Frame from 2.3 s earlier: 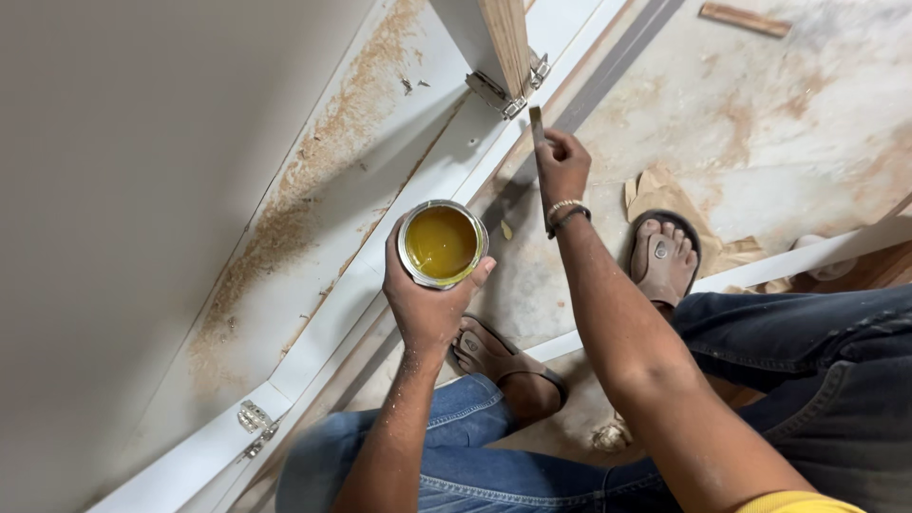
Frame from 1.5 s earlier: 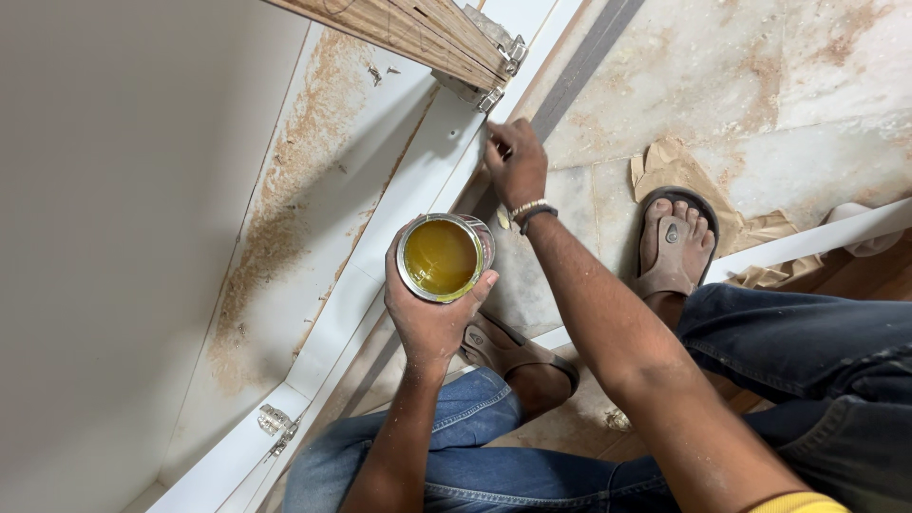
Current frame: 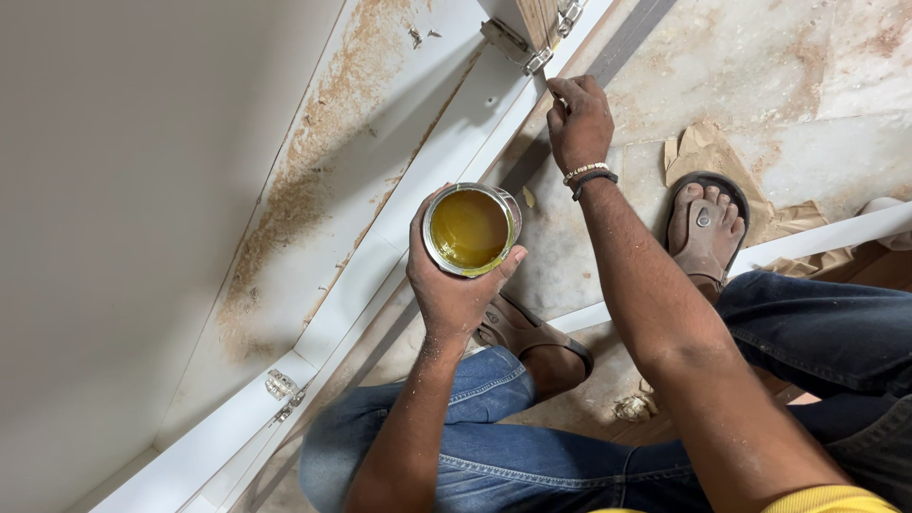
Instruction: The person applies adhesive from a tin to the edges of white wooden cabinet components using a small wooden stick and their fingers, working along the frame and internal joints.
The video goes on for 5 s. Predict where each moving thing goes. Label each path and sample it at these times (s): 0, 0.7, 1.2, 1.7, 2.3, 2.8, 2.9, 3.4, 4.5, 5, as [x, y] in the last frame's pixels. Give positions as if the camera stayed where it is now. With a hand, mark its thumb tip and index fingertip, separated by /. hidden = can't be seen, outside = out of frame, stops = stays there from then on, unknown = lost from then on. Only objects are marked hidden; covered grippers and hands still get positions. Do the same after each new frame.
open tin of yellow adhesive: [472, 229] [457, 237] [467, 228] [468, 224] [467, 229] [465, 234] [463, 234] [460, 231] [445, 228] [446, 227]
thin flat applicator stick: [559, 100] [513, 144] [559, 107] [569, 92] [557, 140] [519, 155] [525, 162] [502, 182] [557, 98] [533, 138]
left hand: [525, 251]/[445, 193] [512, 257]/[432, 202] [521, 249]/[442, 192] [523, 247]/[445, 193] [522, 251]/[444, 196] [518, 254]/[438, 198] [516, 254]/[436, 199] [513, 253]/[434, 199] [493, 246]/[425, 206] [494, 245]/[427, 205]
right hand: [559, 106]/[552, 85] [506, 132]/[515, 108] [558, 117]/[552, 101] [567, 99]/[561, 80] [557, 115]/[556, 102] [520, 150]/[522, 135] [523, 138]/[528, 121] [500, 174]/[501, 153] [572, 70]/[577, 52] [542, 115]/[544, 101]

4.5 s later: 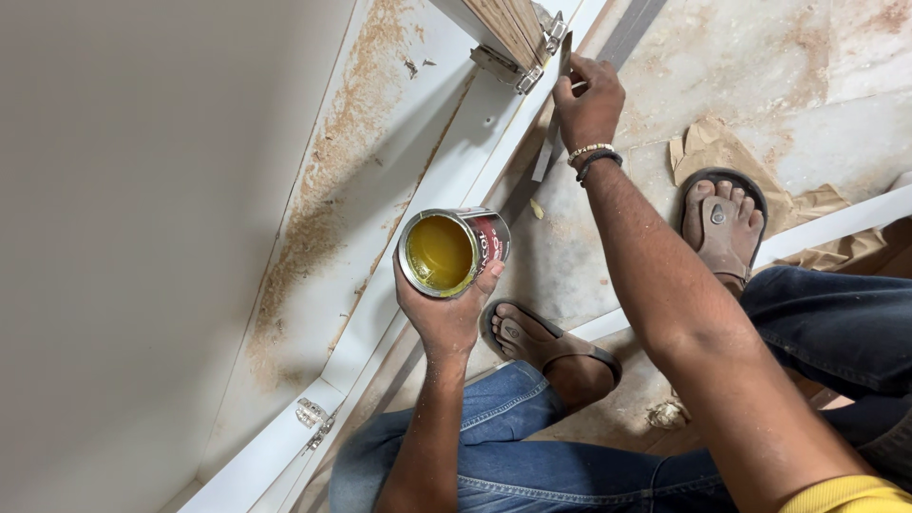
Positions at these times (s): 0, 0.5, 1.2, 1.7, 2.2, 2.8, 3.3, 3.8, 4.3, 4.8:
open tin of yellow adhesive: [450, 251] [451, 250] [407, 350] [465, 439] [461, 397] [445, 330] [453, 383] [412, 332] [432, 302] [438, 300]
thin flat applicator stick: [554, 110] [534, 151] [507, 252] [508, 435] [489, 411] [539, 339] [500, 388] [498, 313] [521, 183] [501, 166]
left hand: [499, 265]/[429, 231] [500, 263]/[432, 230] [479, 354]/[377, 329] [530, 444]/[409, 432] [517, 416]/[405, 378] [495, 354]/[405, 304] [510, 410]/[432, 359] [463, 342]/[394, 320] [476, 314]/[413, 285] [482, 311]/[421, 283]
right hand: [566, 81]/[570, 63] [541, 128]/[541, 114] [488, 214]/[490, 214] [508, 438]/[488, 414] [501, 427]/[473, 395] [545, 356]/[536, 326] [503, 409]/[512, 372] [487, 295]/[477, 292] [522, 158]/[527, 151] [496, 156]/[501, 149]

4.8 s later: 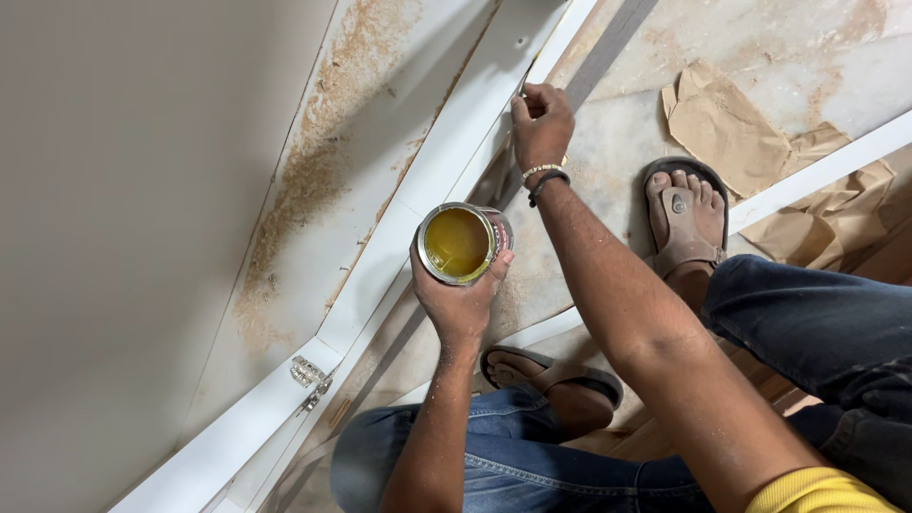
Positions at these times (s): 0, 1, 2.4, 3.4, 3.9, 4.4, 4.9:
thin flat applicator stick: [522, 114] [531, 127] [552, 89] [548, 133] [524, 124] [477, 177] [569, 96]
right hand: [517, 102]/[522, 95] [525, 122]/[529, 111] [555, 94]/[550, 79] [542, 131]/[541, 117] [527, 132]/[526, 114] [471, 186]/[479, 170] [566, 68]/[570, 57]

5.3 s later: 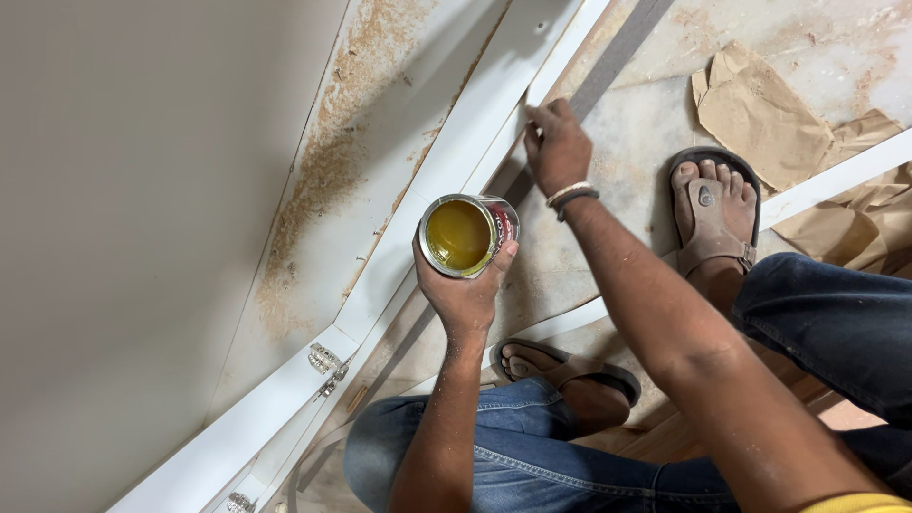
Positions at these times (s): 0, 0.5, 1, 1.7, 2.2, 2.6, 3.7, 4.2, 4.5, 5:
open tin of yellow adhesive: [465, 235] [444, 248] [441, 253] [438, 257] [421, 254] [422, 260] [426, 263] [418, 268] stops
thin flat applicator stick: [533, 125] [485, 177] [562, 89] [491, 173] [541, 130] [508, 160] [527, 141] [491, 179] [462, 202] [512, 151]
left hand: [514, 244]/[447, 217] [493, 256]/[425, 231] [490, 261]/[424, 236] [485, 264]/[418, 239] [469, 259]/[396, 236] [469, 266]/[402, 244] [473, 269]/[407, 246] [463, 276]/[396, 255] [454, 282]/[384, 260] [456, 278]/[392, 256]
right hand: [529, 128]/[530, 111] [477, 188]/[486, 159] [559, 106]/[565, 81] [481, 175]/[492, 151] [536, 148]/[539, 124] [513, 172]/[507, 150] [525, 153]/[525, 130] [488, 194]/[493, 172] [459, 227]/[462, 208] [512, 171]/[513, 142]

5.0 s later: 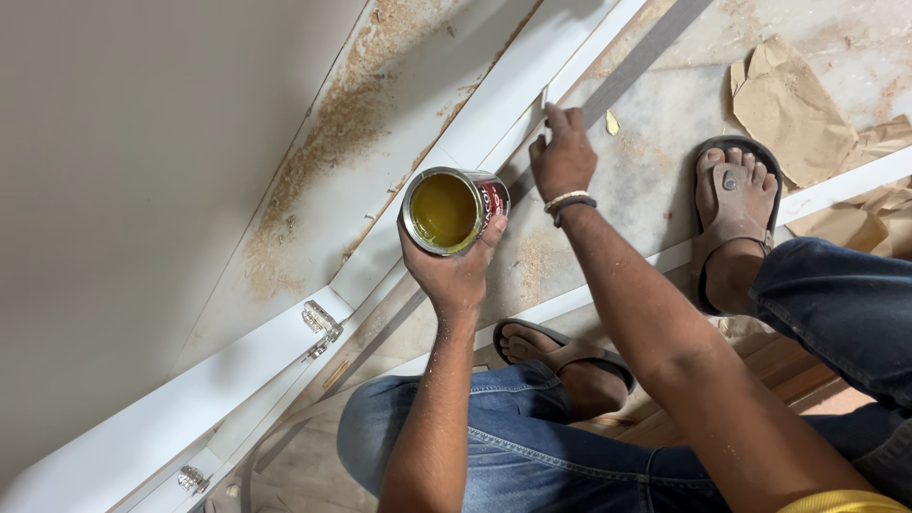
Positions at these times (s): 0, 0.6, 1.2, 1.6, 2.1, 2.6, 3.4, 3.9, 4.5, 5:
open tin of yellow adhesive: [452, 209] [442, 218] [440, 211] [431, 218] [434, 209] [431, 199] [482, 242] [472, 313] [503, 349] [576, 250]
thin flat applicator stick: [544, 121] [498, 168] [532, 164] [533, 177] [533, 193] [683, 123] outside outside outside outside
left hand: [501, 218]/[430, 193] [490, 225]/[416, 199] [489, 219]/[413, 193] [480, 225]/[409, 202] [481, 216]/[411, 192] [491, 204]/[404, 180] [549, 246]/[446, 208] [537, 309]/[439, 272] [561, 349]/[470, 304] [626, 268]/[550, 212]
right hand: [542, 142]/[547, 111] [483, 187]/[497, 162] [531, 158]/[539, 130] [481, 198]/[477, 177] [526, 192]/[521, 173] [593, 134]/[607, 134] outside outside outside outside

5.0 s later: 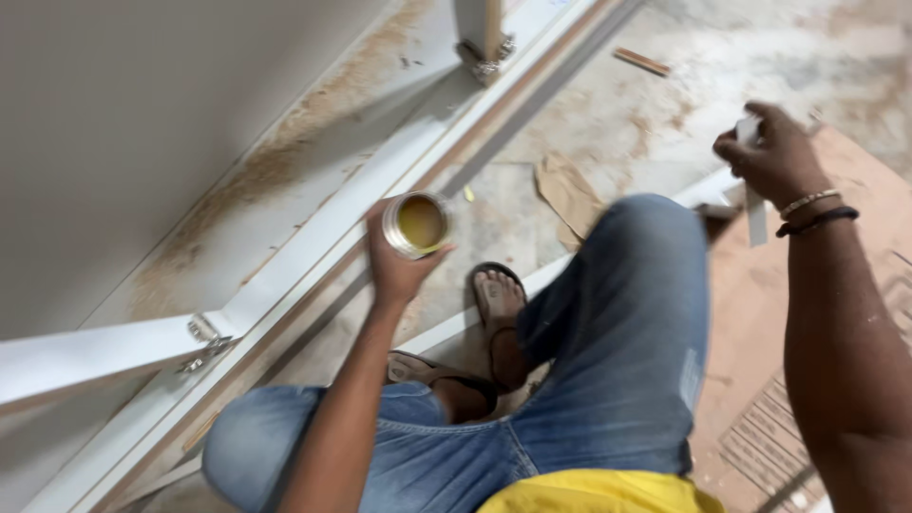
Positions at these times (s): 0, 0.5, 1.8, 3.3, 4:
open tin of yellow adhesive: [416, 225] [482, 233] [471, 235] stops
thin flat applicator stick: [752, 178] [571, 147] [543, 205] [646, 128] [661, 125]
left hand: [451, 244]/[399, 199] [496, 252]/[464, 214] [487, 205]/[492, 179] [599, 155]/[601, 141] [540, 231]/[534, 190]
right hand: [716, 145]/[743, 105] [539, 141]/[546, 77] [509, 218]/[480, 141] [628, 97]/[666, 12] [642, 87]/[682, 2]

